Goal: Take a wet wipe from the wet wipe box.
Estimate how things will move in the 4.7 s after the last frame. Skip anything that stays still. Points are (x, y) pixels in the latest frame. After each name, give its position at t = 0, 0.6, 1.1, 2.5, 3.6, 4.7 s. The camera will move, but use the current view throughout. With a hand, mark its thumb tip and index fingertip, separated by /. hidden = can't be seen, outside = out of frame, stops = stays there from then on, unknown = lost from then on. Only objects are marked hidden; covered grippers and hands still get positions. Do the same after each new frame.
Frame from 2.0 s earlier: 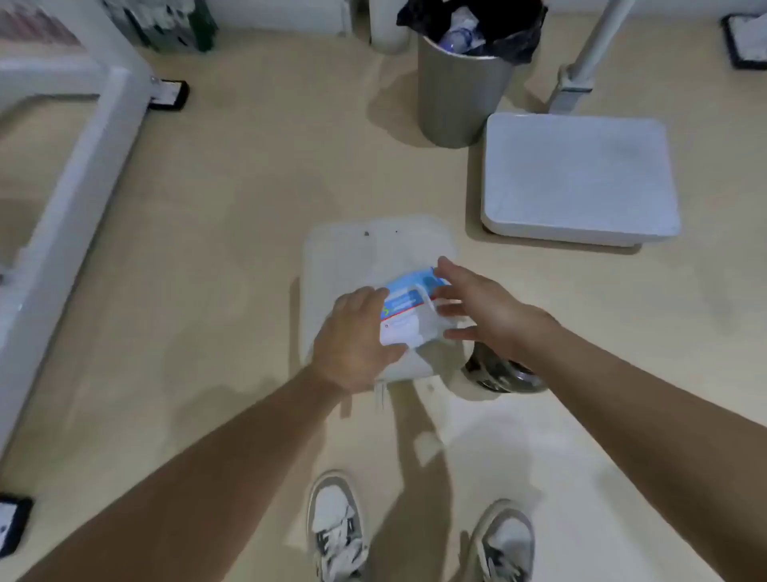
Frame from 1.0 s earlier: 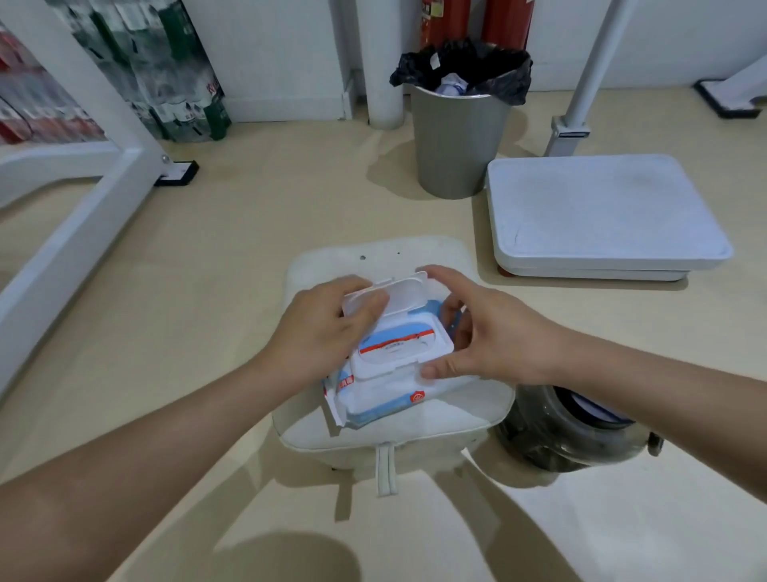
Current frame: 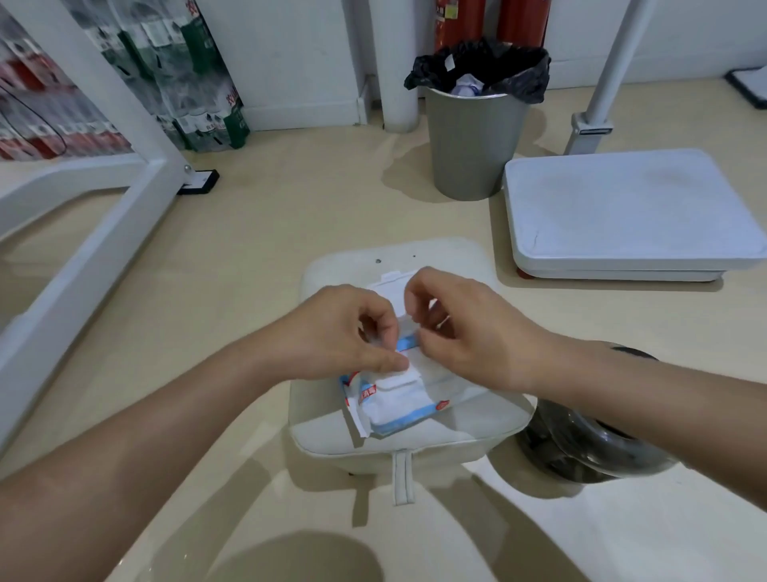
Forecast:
blue and white wet wipe pack: (401, 379) (403, 381) (415, 381) (405, 366) (414, 364) hidden
white wet wipe: hidden hidden (419, 337) (382, 261) (333, 394) hidden
left hand: (409, 366)/(393, 351) (390, 380)/(387, 372) (424, 350)/(412, 344) (363, 215)/(378, 227) (363, 374)/(402, 393) unknown
right hand: (419, 329)/(406, 319) (411, 356)/(410, 349) (424, 326)/(424, 338) (413, 361)/(411, 333) (448, 372)/(443, 368) unknown

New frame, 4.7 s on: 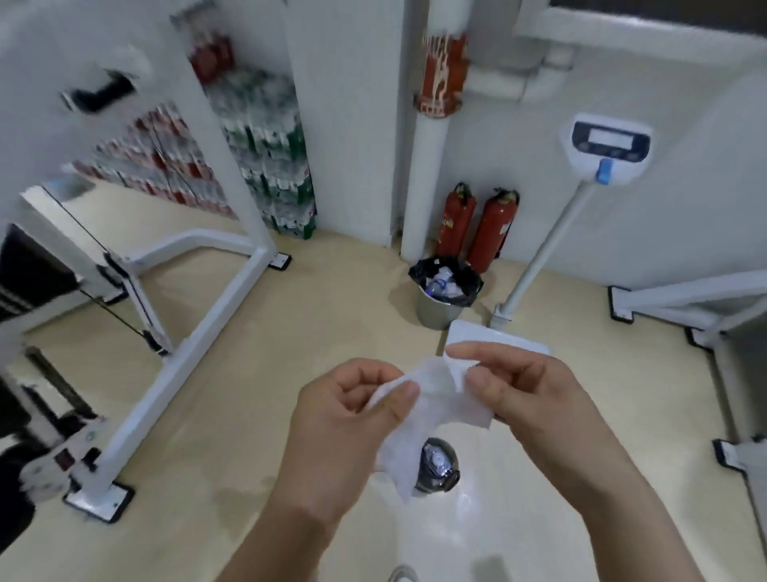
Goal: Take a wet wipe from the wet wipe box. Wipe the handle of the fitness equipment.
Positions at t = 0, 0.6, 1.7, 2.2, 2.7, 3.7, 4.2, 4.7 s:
white wet wipe: (425, 408) hidden hidden hidden hidden hidden hidden outside

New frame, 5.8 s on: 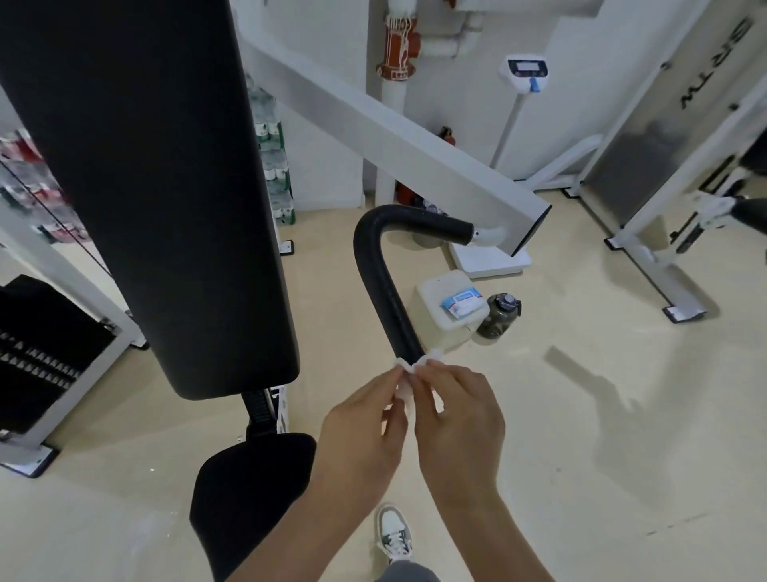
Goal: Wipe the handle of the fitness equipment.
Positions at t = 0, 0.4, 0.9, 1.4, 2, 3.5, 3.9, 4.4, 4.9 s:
white wet wipe: (410, 372) (420, 365) (415, 358) (411, 364) (417, 367) (391, 326) (394, 336) (392, 331) (406, 341)
left hand: (402, 397)/(415, 364) (410, 367)/(421, 367) (405, 356)/(427, 349) (416, 373)/(420, 344) (408, 378)/(405, 357) (417, 375)/(417, 381) (421, 377)/(426, 380) (424, 376)/(426, 375) (428, 378)/(430, 374)
right hand: (417, 372)/(410, 370) (428, 382)/(414, 382) (420, 357)/(413, 363) (431, 352)/(422, 357) (425, 354)/(417, 344) (404, 318)/(397, 326) (397, 351)/(394, 360) (408, 319)/(399, 323) (417, 327)/(408, 332)

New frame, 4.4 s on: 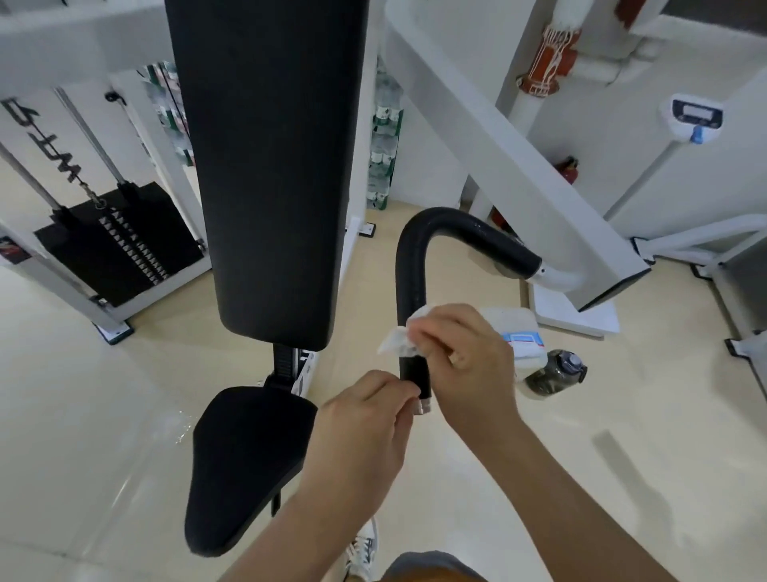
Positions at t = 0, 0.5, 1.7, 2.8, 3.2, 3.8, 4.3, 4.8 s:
white wet wipe: (404, 338) (413, 354) (396, 312) (419, 323) (416, 306) (404, 287) (416, 297) (429, 294)
left hand: (413, 397)/(418, 397) (418, 401)/(425, 398) (415, 403)/(423, 401) (432, 341)/(432, 309) (437, 324)/(436, 300) (421, 297)/(397, 296) (402, 311)/(403, 297) (422, 295)/(417, 287)
right hand: (425, 333)/(414, 332) (431, 344)/(419, 345) (414, 309)/(404, 313) (419, 312)/(422, 314) (436, 317)/(428, 305) (449, 318)/(432, 295) (439, 303)/(421, 307) (442, 315)/(431, 295)

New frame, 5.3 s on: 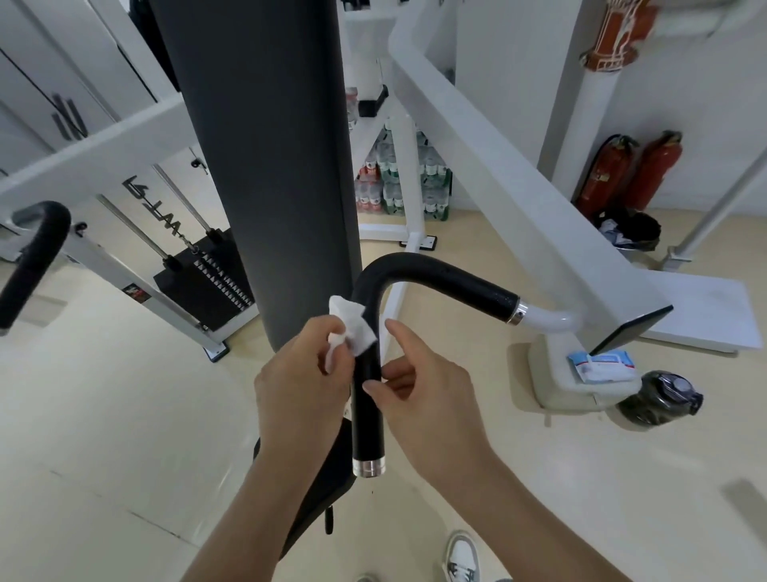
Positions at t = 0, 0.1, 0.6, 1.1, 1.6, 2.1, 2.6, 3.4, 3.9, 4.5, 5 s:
white wet wipe: (350, 326) (343, 319) (363, 329) (367, 309) (367, 329) (347, 317) (347, 302) (363, 277) (373, 262) (368, 273) (363, 283)
left hand: (339, 346)/(345, 335) (336, 336)/(347, 328) (377, 335)/(367, 333) (380, 308)/(368, 298) (366, 363)/(362, 329) (350, 345)/(342, 342) (367, 366)/(355, 357) (360, 354)/(352, 352) (356, 332)/(360, 323) (342, 272)/(363, 253) (362, 255)/(369, 247)
right hand: (366, 378)/(372, 324) (362, 377)/(368, 322) (363, 374)/(360, 315) (383, 375)/(366, 310) (360, 337)/(361, 305) (356, 315)/(351, 310) (358, 305)/(354, 306) (338, 291)/(343, 309) (380, 255)/(380, 275) (359, 272)/(349, 298) (371, 298)/(366, 314)

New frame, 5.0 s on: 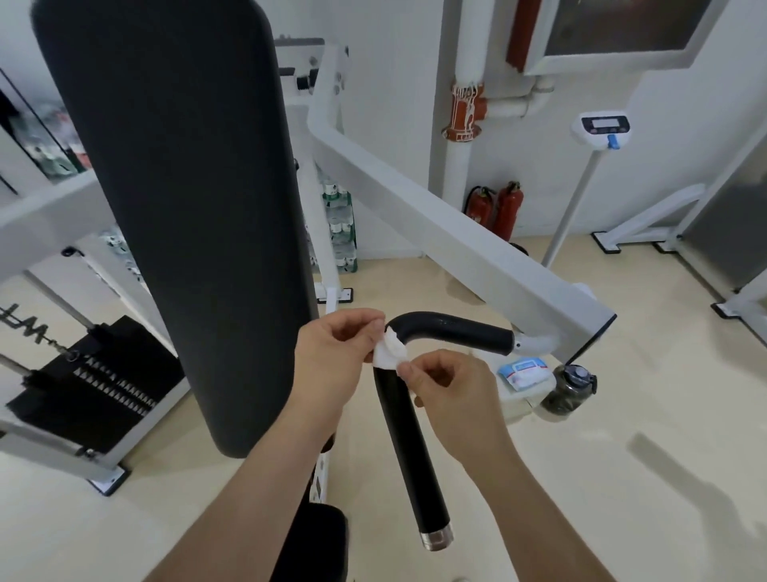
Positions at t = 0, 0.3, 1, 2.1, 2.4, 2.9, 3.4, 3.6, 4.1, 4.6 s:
white wet wipe: (388, 349) (378, 353) (386, 345) (389, 336) (387, 325) (426, 315) (398, 312) (418, 310) (422, 320) (432, 329)
left hand: (379, 322)/(384, 314) (355, 337)/(366, 326) (347, 358)/(369, 334) (407, 346)/(387, 281) (386, 362)/(389, 310) (391, 362)/(394, 326) (388, 357)/(398, 320) (390, 352)/(414, 297) (439, 321)/(430, 317) (420, 358)/(440, 359)
right hand: (399, 362)/(402, 378) (401, 360)/(397, 358) (404, 371)/(396, 365) (410, 348)/(386, 314) (402, 331)/(392, 337) (443, 336)/(422, 328) (420, 332)/(402, 331) (438, 329)/(419, 324) (452, 373)/(442, 320) (449, 358)/(444, 307)

